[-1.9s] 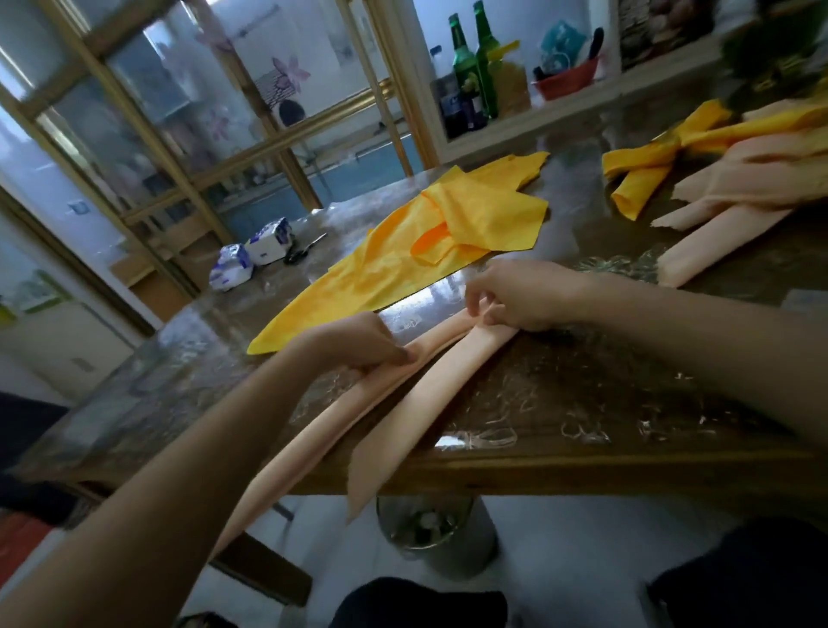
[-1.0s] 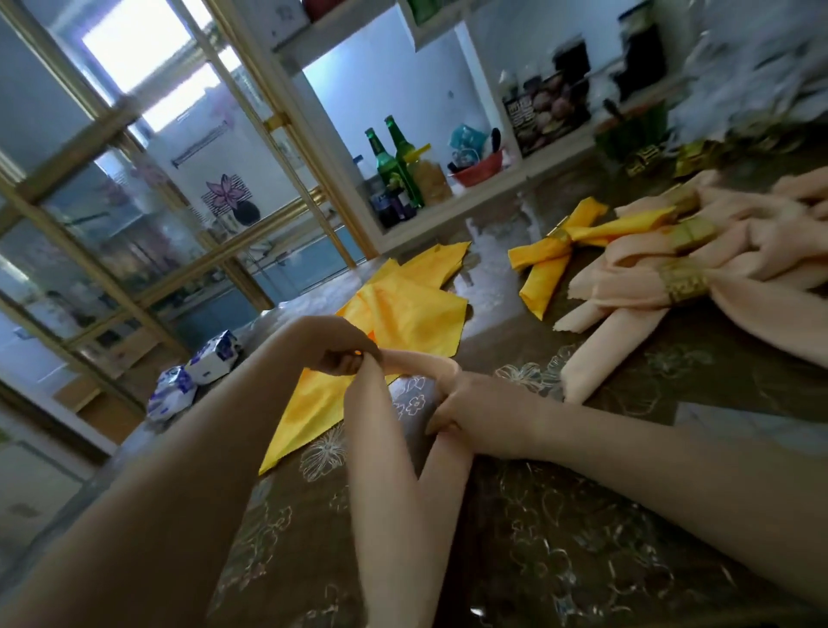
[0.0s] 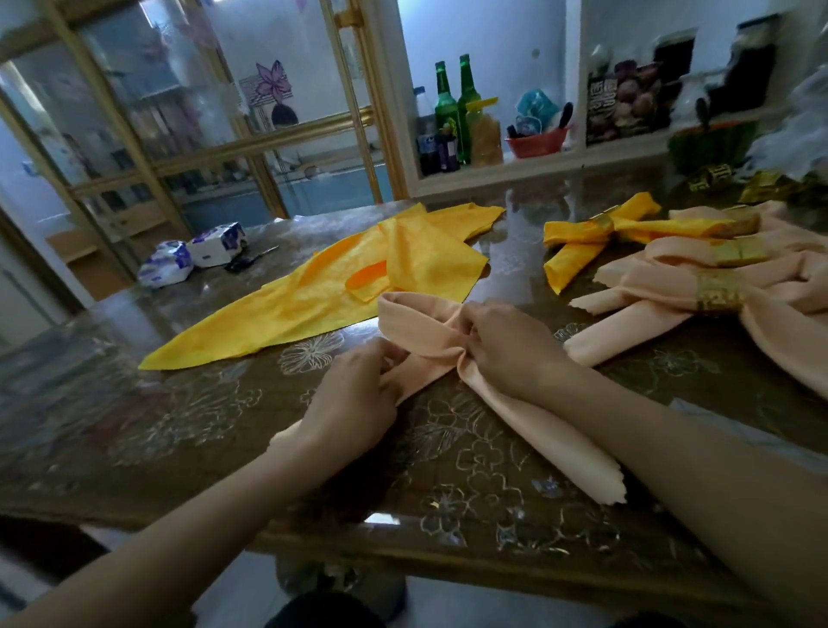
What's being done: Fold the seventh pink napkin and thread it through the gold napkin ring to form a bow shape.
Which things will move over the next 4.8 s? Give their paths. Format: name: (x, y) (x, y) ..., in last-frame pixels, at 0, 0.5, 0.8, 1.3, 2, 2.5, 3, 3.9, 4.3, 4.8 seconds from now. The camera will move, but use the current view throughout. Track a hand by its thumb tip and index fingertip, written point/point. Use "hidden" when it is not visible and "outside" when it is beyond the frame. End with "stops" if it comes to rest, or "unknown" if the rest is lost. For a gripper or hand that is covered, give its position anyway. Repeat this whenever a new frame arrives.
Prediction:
pink napkin: (446, 352) (447, 365) (443, 317) (480, 275) (368, 346) (344, 354) (326, 347) (325, 345) (327, 348) (318, 327)
gold napkin ring: hidden hidden hidden hidden hidden (436, 320) (433, 322) (421, 320) (429, 329) (390, 318)
left hand: (390, 375)/(401, 342) (443, 355)/(426, 353) (440, 303)/(435, 307) (475, 267)/(465, 269) (362, 339)/(363, 320) (451, 376)/(438, 330) (424, 333)/(430, 331) (411, 313)/(416, 284) (437, 340)/(427, 289) (399, 330)/(389, 291)
right hand: (456, 331)/(456, 325) (446, 340)/(442, 333) (570, 246)/(557, 243) (750, 206)/(747, 199) (542, 213)/(533, 217) (432, 334)/(430, 344) (451, 343)/(427, 339) (417, 327)/(404, 306) (434, 336)/(410, 291) (442, 341)/(436, 337)

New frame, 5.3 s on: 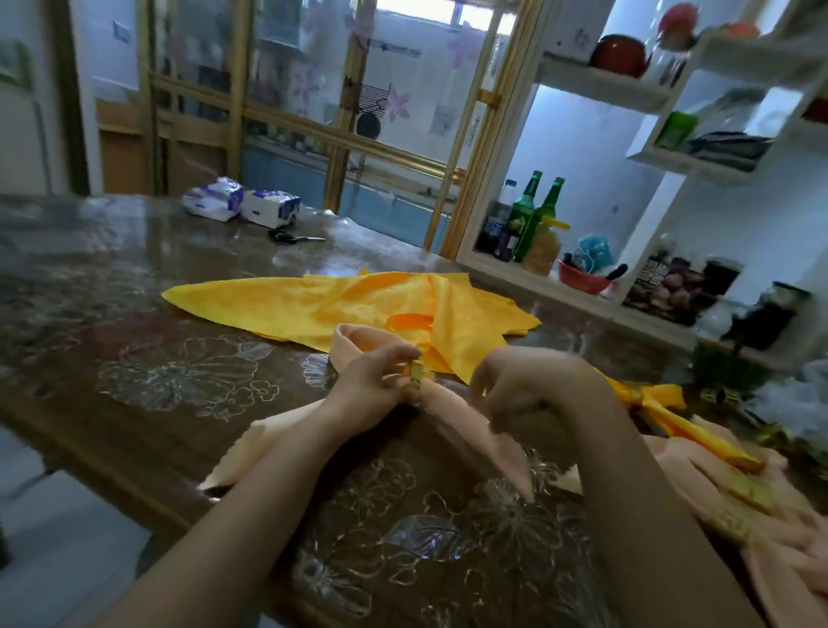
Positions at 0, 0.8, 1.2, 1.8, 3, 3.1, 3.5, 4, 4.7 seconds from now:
pink napkin: (433, 395) (371, 388) (381, 387) (396, 387) (435, 381) (434, 374) (437, 362) (460, 373) (487, 331)
gold napkin ring: (415, 373) (403, 381) (415, 375) (432, 376) (421, 355) (418, 353) (420, 348) (442, 356) (473, 316)
left hand: (418, 391)/(426, 351) (409, 358)/(392, 332) (419, 352)/(397, 353) (418, 365)/(416, 372) (428, 386)/(440, 349) (426, 384)/(437, 348) (426, 377)/(440, 334) (449, 382)/(462, 346) (450, 339)/(443, 326)
right hand: (481, 407)/(466, 398) (407, 385)/(397, 391) (413, 369)/(407, 388) (430, 373)/(427, 389) (446, 348)/(435, 352) (453, 348)/(441, 350) (465, 340)/(454, 343) (472, 353)/(481, 352) (512, 332)/(514, 324)

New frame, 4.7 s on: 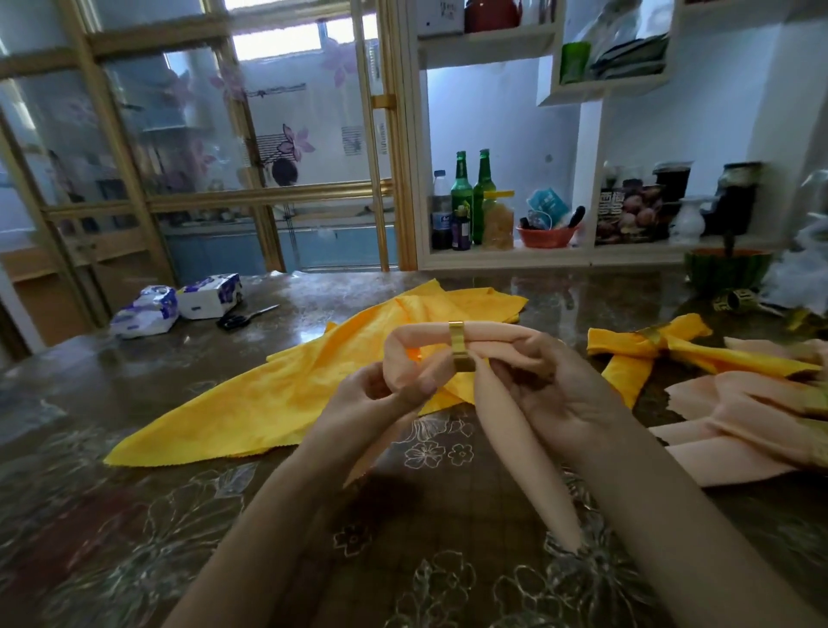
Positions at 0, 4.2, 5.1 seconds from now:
pink napkin: (481, 356) (405, 375) (474, 365)
gold napkin ring: (459, 346) (445, 375) (469, 367)
left hand: (445, 389)/(431, 369) (445, 369)/(445, 378) (460, 362)/(458, 370)
right hand: (508, 343)/(507, 333) (458, 353)/(470, 343) (505, 322)/(478, 344)

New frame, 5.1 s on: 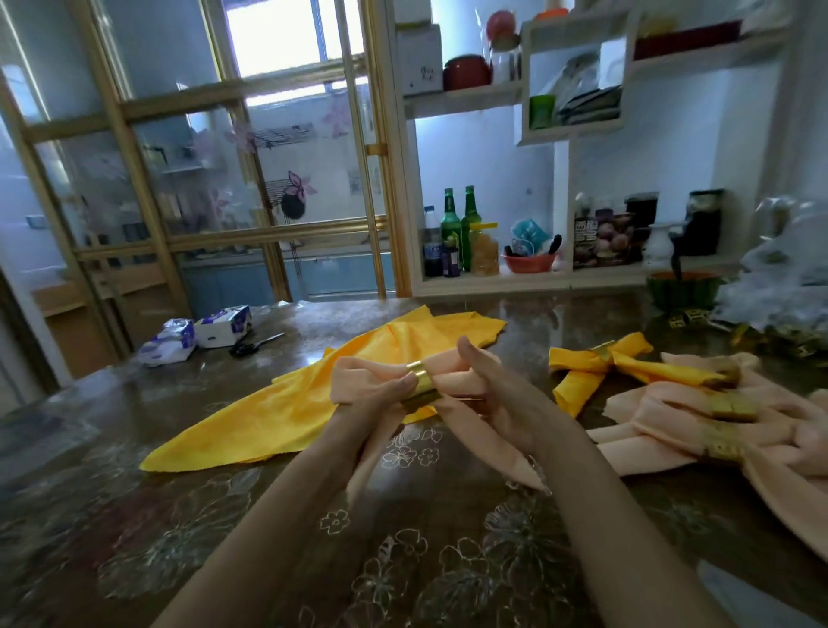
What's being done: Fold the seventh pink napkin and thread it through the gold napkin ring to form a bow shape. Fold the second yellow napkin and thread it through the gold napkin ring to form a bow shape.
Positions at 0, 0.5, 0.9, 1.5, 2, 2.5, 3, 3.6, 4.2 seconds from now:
pink napkin: (440, 379) (424, 403) (576, 407) (647, 422) (656, 477) (672, 474) (774, 510) (640, 472) (640, 472)
gold napkin ring: (419, 379) (438, 398) (526, 395) (585, 406) (643, 459) (675, 472) (708, 473) stops
yellow napkin: (401, 341) (401, 341) (401, 341) (401, 341) (401, 341) (401, 341) (401, 341) (401, 341) (396, 368)
left hand: (417, 376)/(418, 383) (453, 398)/(449, 405) (551, 402)/(552, 410) (628, 414)/(616, 417) (682, 451)/(657, 462) (660, 522)/(645, 490) (491, 509)/(470, 475) (374, 402)/(367, 385) (342, 377)/(340, 368)
right hand: (449, 344)/(437, 362) (497, 385)/(525, 366) (501, 470)/(510, 511) (608, 504)/(621, 512) (712, 453)/(722, 469) (740, 471)/(773, 517) (585, 485)/(581, 476) (397, 437)/(418, 415) (432, 380)/(462, 348)

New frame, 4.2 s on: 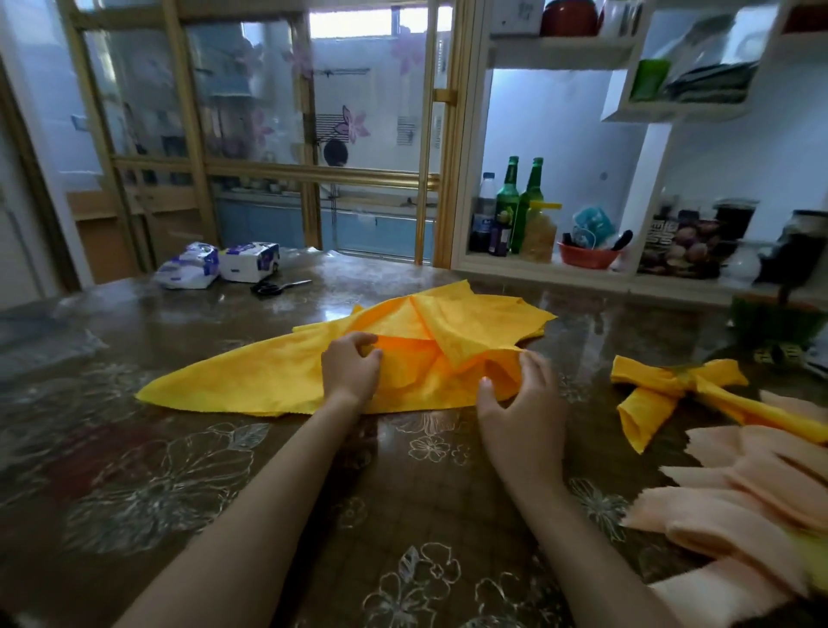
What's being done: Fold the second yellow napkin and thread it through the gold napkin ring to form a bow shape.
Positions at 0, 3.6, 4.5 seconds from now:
yellow napkin: (433, 343) (330, 495) (316, 458)
left hand: (375, 342)/(374, 331) (166, 368)/(168, 397) (252, 508)/(239, 451)
right hand: (486, 368)/(527, 337) (567, 573)/(570, 579) (303, 588)/(346, 461)

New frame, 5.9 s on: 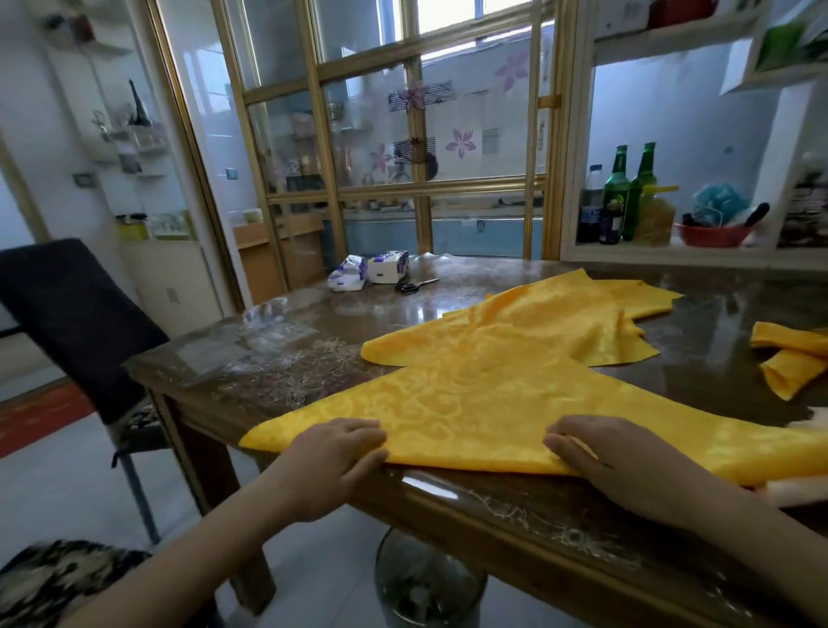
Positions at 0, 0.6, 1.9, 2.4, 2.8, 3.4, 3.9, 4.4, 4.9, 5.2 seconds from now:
yellow napkin: (492, 408) (493, 396) (495, 388) (519, 403) (518, 397) (484, 399) (496, 387) (504, 390) (500, 411) (493, 412)
left hand: (391, 450)/(395, 423) (344, 391)/(334, 391) (441, 381)/(436, 348) (538, 417)/(517, 385) (541, 417)/(520, 387) (483, 335)/(466, 316) (484, 332)/(475, 338) (469, 330)/(473, 327) (470, 350)/(478, 345) (481, 344)/(480, 346)
right hand: (543, 435)/(536, 435) (484, 433)/(480, 396) (470, 408)/(478, 393) (577, 436)/(592, 402) (616, 414)/(632, 370) (530, 366)/(501, 351) (526, 369)/(504, 353) (541, 352)/(522, 340) (524, 334)/(510, 327) (495, 340)/(491, 336)

